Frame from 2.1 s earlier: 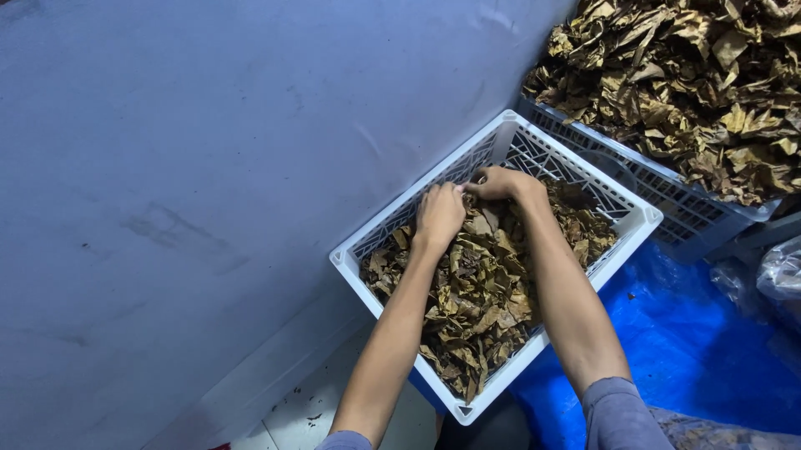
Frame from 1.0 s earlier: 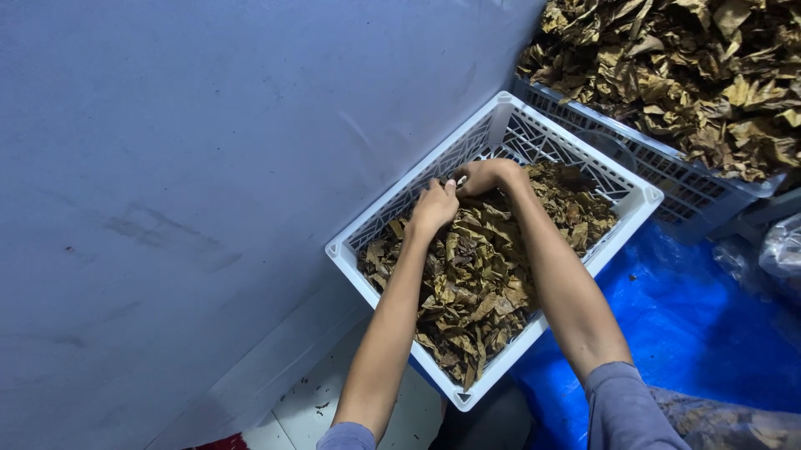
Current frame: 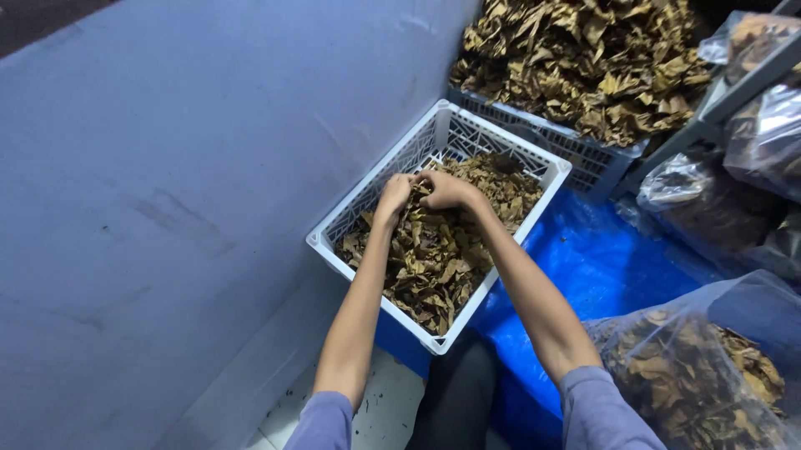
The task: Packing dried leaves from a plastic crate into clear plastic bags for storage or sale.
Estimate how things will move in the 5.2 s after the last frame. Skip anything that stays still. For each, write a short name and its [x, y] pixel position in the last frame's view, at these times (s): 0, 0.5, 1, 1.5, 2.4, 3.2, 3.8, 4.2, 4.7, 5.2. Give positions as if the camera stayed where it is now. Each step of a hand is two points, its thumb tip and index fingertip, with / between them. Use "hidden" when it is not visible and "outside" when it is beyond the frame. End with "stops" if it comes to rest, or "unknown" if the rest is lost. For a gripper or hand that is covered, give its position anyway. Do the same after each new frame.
handful of dried leaves: [418, 193] [418, 201] [427, 205] [414, 212] [421, 211] [426, 192] [417, 192] [417, 193] [420, 187] [413, 192]
left hand: [408, 176]/[412, 179] [414, 173]/[418, 165] [415, 179]/[414, 169] [402, 176]/[412, 186] [404, 184]/[414, 172] [420, 159]/[411, 157] [403, 178]/[413, 182] [397, 171]/[401, 170] [390, 162]/[395, 162] [384, 171]/[388, 172]
right hand: [419, 206]/[413, 187] [415, 178]/[404, 182] [432, 175]/[429, 169] [411, 189]/[410, 189] [436, 196]/[412, 180] [435, 164]/[429, 155] [410, 177]/[405, 168] [415, 174]/[411, 167] [417, 170]/[411, 157] [424, 178]/[421, 171]

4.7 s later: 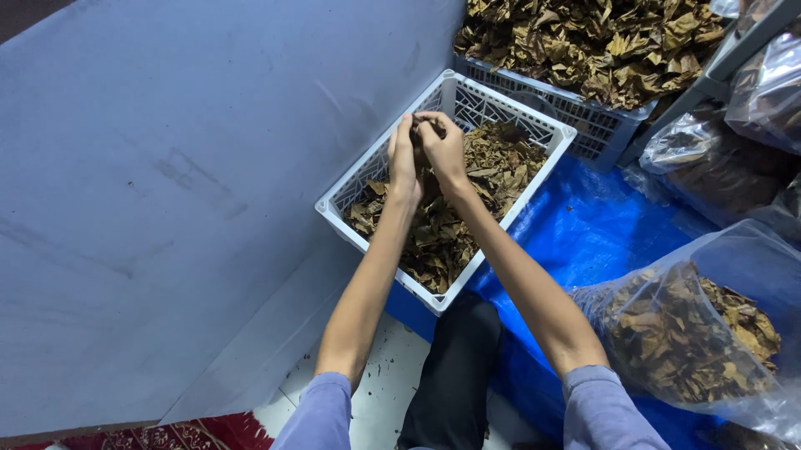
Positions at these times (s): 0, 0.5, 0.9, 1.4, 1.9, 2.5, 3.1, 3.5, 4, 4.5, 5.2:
handful of dried leaves: [419, 148] [412, 152] [419, 150] [436, 155] [533, 172] [782, 302] hidden hidden hidden hidden hidden
handful of dried leaves: hidden hidden hidden hidden hidden hidden hidden hidden hidden [401, 188] [420, 168]
left hand: [390, 125]/[396, 126] [383, 132]/[388, 134] [389, 130]/[396, 128] [395, 132]/[421, 123] [508, 143]/[530, 138] outside outside [487, 163]/[502, 160] [384, 166]/[393, 171] [370, 167]/[388, 171] [382, 142]/[391, 143]
right hand: [414, 127]/[408, 115] [421, 135]/[418, 129] [426, 137]/[426, 130] [480, 128]/[453, 121] [579, 146]/[558, 130] outside outside [596, 238]/[596, 223] [409, 172]/[432, 151] [412, 195]/[416, 180] [437, 154]/[433, 142]

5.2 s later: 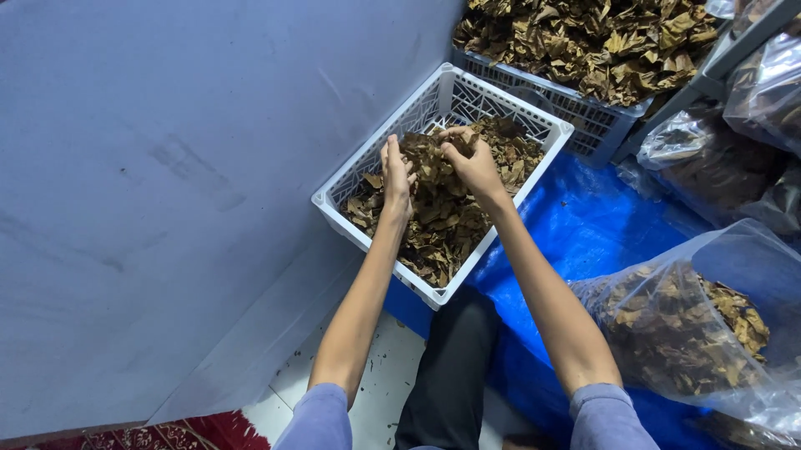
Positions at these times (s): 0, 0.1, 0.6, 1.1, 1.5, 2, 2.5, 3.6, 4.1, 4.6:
handful of dried leaves: [427, 161] [430, 160] [425, 158] [425, 148] [428, 120] [448, 136] [459, 106] [666, 226] outside [797, 307]
left hand: [391, 134]/[397, 136] [394, 132]/[398, 135] [389, 138]/[406, 135] [395, 125]/[416, 119] [382, 110]/[413, 104] [444, 105]/[455, 117] [466, 70]/[469, 84] [662, 179]/[655, 176] outside outside
right hand: [445, 148]/[441, 136] [446, 142]/[442, 131] [444, 138]/[435, 120] [425, 125]/[416, 119] [441, 88]/[421, 86] [424, 107]/[437, 122] [447, 67]/[444, 96] [732, 233]/[736, 194] outside outside

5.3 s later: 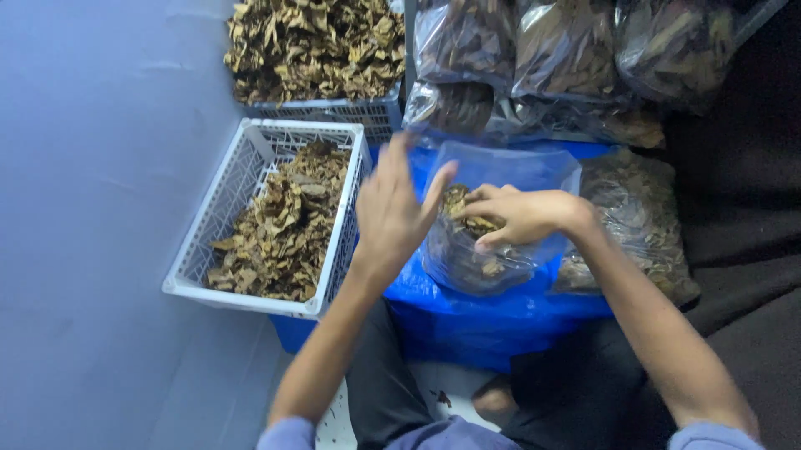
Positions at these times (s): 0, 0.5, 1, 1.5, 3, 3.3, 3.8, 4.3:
open clear plastic bag of dried leaves: [493, 225] [488, 221] [490, 209] [488, 215] [489, 216] [489, 221] [492, 236] [476, 231]
left hand: [454, 161]/[425, 140] [429, 199]/[448, 186] [406, 205]/[421, 191] [407, 207]/[411, 187] [429, 220]/[449, 196] [421, 222]/[442, 201] [446, 241]/[457, 226] [496, 257]/[503, 222]
right hand: [475, 249]/[460, 216] [453, 254]/[454, 224] [487, 228]/[457, 197] [484, 261]/[454, 234] [461, 254]/[446, 222] [483, 243]/[457, 193] [536, 240]/[537, 226] [545, 225]/[528, 219]

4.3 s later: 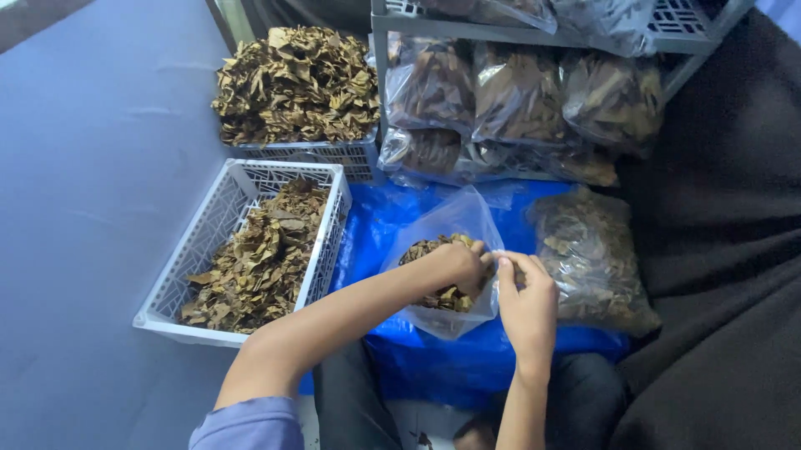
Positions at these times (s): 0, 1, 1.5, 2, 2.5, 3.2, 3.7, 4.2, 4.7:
open clear plastic bag of dried leaves: [446, 269] [453, 259] [453, 248] [454, 251] [447, 249] [452, 251] [449, 251] [450, 256] [455, 247]
left hand: [475, 294]/[482, 260] [452, 269]/[449, 249] [447, 290]/[436, 271] [452, 290]/[433, 274] [461, 237]/[459, 225] [452, 261]/[454, 245] [443, 272]/[443, 262] [453, 269]/[453, 256] [446, 227]/[443, 221]
right hand: [507, 262]/[493, 257] [509, 233]/[504, 221] [513, 234]/[507, 223] [508, 240]/[502, 229] stops

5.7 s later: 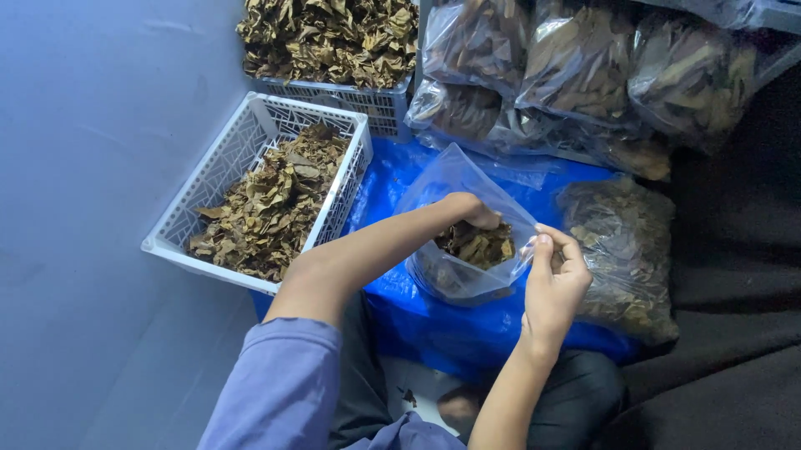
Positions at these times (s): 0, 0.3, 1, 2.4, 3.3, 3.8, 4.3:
open clear plastic bag of dried leaves: [468, 233] [468, 232] [464, 233] [479, 227] [481, 235] [471, 257] [455, 261]
left hand: [496, 216]/[489, 214] [489, 212]/[478, 211] [489, 237]/[484, 233] [484, 235]/[484, 234] [503, 218]/[499, 217] [403, 224]/[396, 237] [397, 217]/[394, 222]
right hand: [545, 238]/[536, 228] [517, 230]/[553, 220] [533, 238]/[527, 229] [561, 217]/[556, 209] [581, 212]/[584, 201] [582, 269]/[572, 251] [592, 248]/[586, 262]

